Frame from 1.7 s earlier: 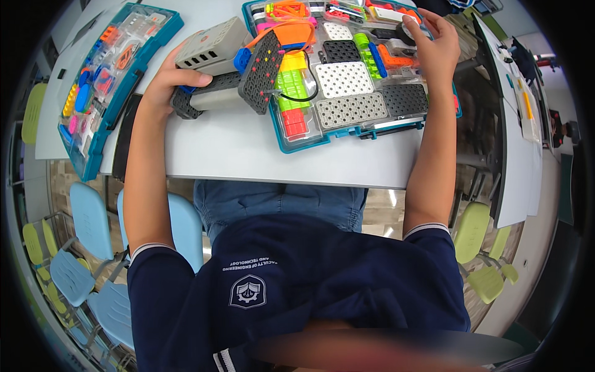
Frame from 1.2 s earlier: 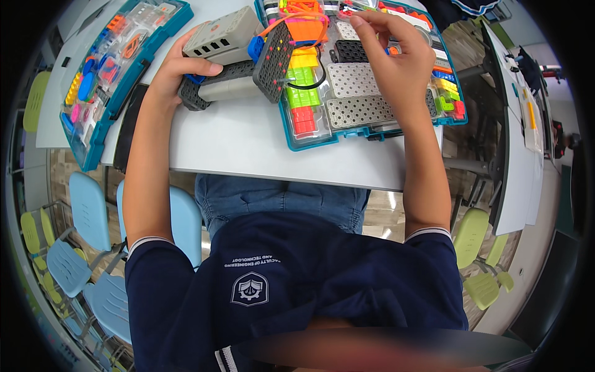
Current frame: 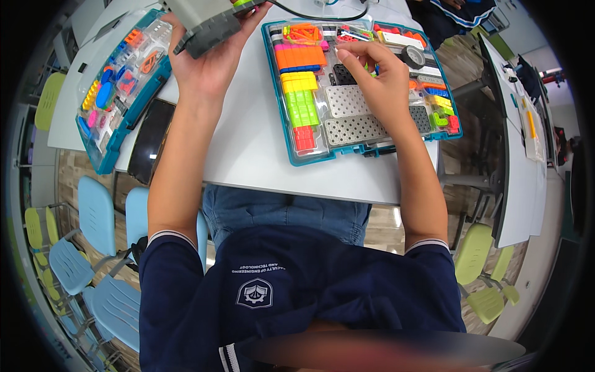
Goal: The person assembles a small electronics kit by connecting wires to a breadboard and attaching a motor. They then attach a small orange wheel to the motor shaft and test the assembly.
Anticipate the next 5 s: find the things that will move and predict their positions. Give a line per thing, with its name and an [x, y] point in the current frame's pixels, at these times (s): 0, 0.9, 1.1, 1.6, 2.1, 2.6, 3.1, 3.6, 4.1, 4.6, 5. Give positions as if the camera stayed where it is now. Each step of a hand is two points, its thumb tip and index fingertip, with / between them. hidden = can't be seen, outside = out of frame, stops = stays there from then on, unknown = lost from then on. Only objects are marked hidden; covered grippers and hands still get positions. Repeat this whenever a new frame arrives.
left hand: [178, 9]/outside [200, 19]/[235, 1] [211, 19]/[242, 3] [216, 21]/[247, 6] [203, 23]/[252, 6] [209, 24]/[255, 9] [218, 28]/[252, 12] [209, 31]/[248, 19] [208, 28]/[251, 14] [221, 25]/[257, 13] [222, 26]/[255, 14]
right hand: [341, 55]/[341, 49] [353, 57]/[356, 44] [356, 55]/[354, 46] [334, 21]/[331, 10] [260, 21]/[264, 2] [261, 15]/outside [264, 18]/[270, 4] [265, 26]/[275, 15] [263, 27]/[274, 14] [264, 22]/[272, 4] [263, 24]/[274, 7]

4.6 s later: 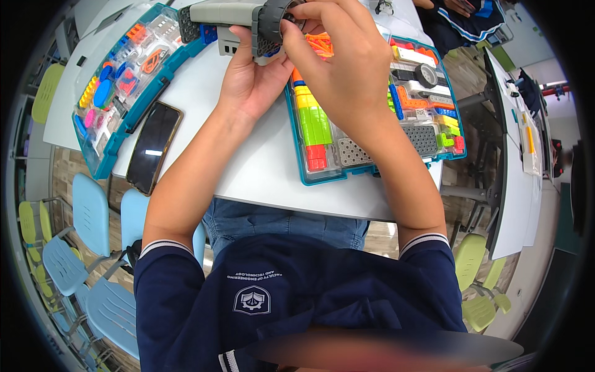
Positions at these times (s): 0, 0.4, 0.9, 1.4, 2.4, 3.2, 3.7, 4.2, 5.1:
gray robot assembly with motors and cables: [230, 19] [229, 17] [228, 16] [227, 15] [230, 18] [227, 17] [211, 15] [206, 14] [213, 14]
black wheel with gray hub: [279, 19] [279, 20] [277, 20] [277, 21] [279, 21] [278, 21] [254, 11] [238, 6] [257, 12]
left hand: [235, 27]/[273, 17] [237, 29]/[271, 18] [223, 30]/[263, 21] [223, 30]/[264, 20] [227, 29]/[269, 20] [224, 28]/[273, 18] [208, 23]/[248, 12] [207, 26]/[239, 9] [203, 28]/[252, 10]
right hand: [286, 30]/[298, 11] [285, 32]/[299, 15] [283, 34]/[297, 18] [282, 35]/[297, 16] [291, 35]/[296, 20] [289, 33]/[300, 27] [381, 25]/[387, 24] [376, 44]/[369, 37] [340, 27]/[345, 0]

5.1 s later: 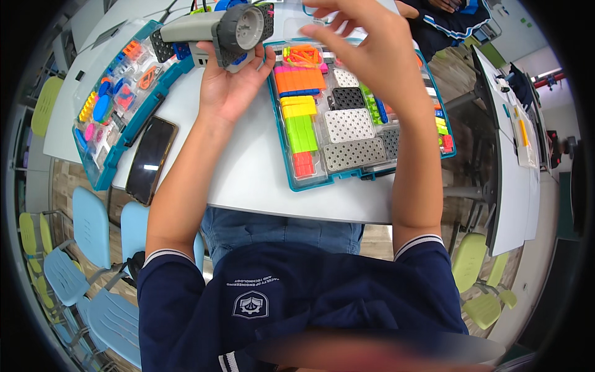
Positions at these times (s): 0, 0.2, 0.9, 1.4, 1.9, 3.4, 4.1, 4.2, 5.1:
gray robot assembly with motors and cables: [203, 32] [211, 31] [217, 34] [221, 35] [198, 30] [207, 30] [218, 32] [221, 33] [241, 34]
black wheel with gray hub: [243, 28] [259, 34] [273, 45] [289, 54] [426, 38] [412, 71] stops
left hand: [194, 46]/[239, 27] [205, 45]/[247, 25] [212, 48]/[246, 29] [217, 49]/[250, 31] [177, 47]/[214, 25] [188, 49]/[230, 27] [203, 52]/[251, 27] [210, 50]/[251, 30] [248, 52]/[263, 34]
right hand: [318, 38]/[322, 12] [252, 73]/[261, 6] [265, 72]/[280, 21] [281, 75]/[300, 31] [415, 53]/[428, 33] [404, 79]/[415, 57] [404, 68]/[425, 45] [402, 64]/[426, 41] [272, 94]/[304, 43]

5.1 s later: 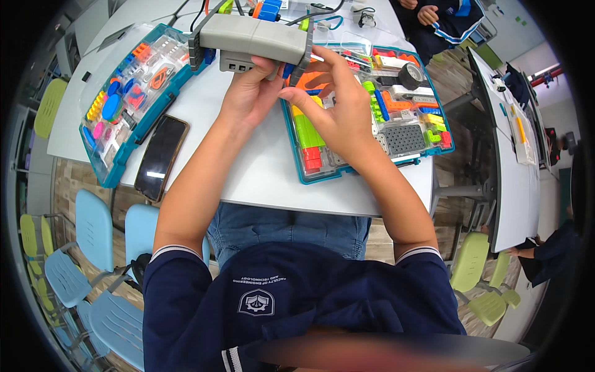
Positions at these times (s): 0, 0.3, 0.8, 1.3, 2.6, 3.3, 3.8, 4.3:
gray robot assembly with motors and cables: [253, 38] [277, 42] [299, 43] [314, 36] [330, 102] [335, 98] [340, 97] [345, 99]
left hand: [259, 55]/[272, 39] [266, 64]/[280, 38] [270, 76]/[299, 38] [221, 57]/[308, 33] [272, 107]/[282, 92] [298, 126]/[276, 96] [300, 124]/[278, 97] [303, 125]/[285, 98]
right hand: [283, 94]/[312, 47] [307, 84]/[324, 53] [337, 69]/[336, 50] [356, 58]/[347, 49] [355, 135]/[367, 112] [355, 128]/[370, 109] [363, 126]/[385, 114] [368, 127]/[390, 111]

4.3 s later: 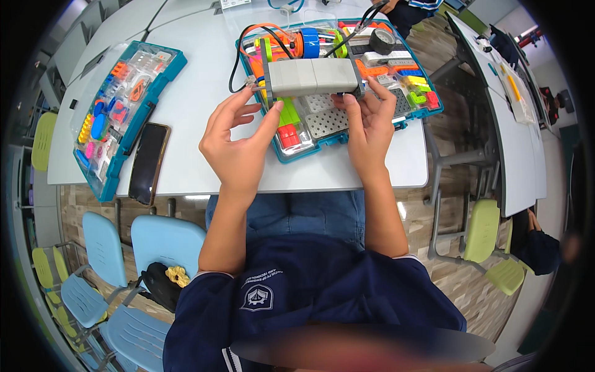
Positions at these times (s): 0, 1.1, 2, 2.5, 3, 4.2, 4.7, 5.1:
left hand: [273, 106]/[251, 84] [266, 102]/[242, 82] [256, 22]/[257, 12] [258, 29]/[254, 18] [242, 25]/[245, 17] [238, 25]/[251, 21] stops
right hand: [343, 98]/[365, 79] [338, 95]/[357, 71] [349, 29]/[339, 23] [341, 33]/[330, 32] [342, 33]/[337, 28] [359, 35]/[356, 30] [352, 41]/[348, 36] [348, 44]/[347, 40]

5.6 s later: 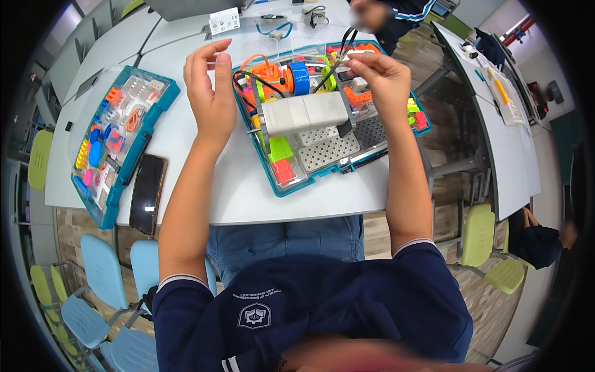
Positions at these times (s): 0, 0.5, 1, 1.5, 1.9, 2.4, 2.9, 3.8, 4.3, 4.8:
left hand: [226, 55]/[228, 42] [250, 63]/[252, 59] [266, 72]/[263, 73] [268, 81]/[283, 51] [270, 79]/[273, 48] [272, 77]/[270, 50] [258, 66]/[257, 52] [269, 156]/[259, 98] [282, 148]/[265, 90] [284, 146]/[265, 92]
right hand: [351, 62]/[348, 54] [353, 62]/[349, 56] [344, 66]/[339, 64] [333, 66]/[326, 68] [333, 68]/[329, 71] [335, 69]/[334, 76] [331, 69]/[328, 70] [369, 77]/[368, 70] [341, 113]/[356, 91] [345, 114]/[359, 95]

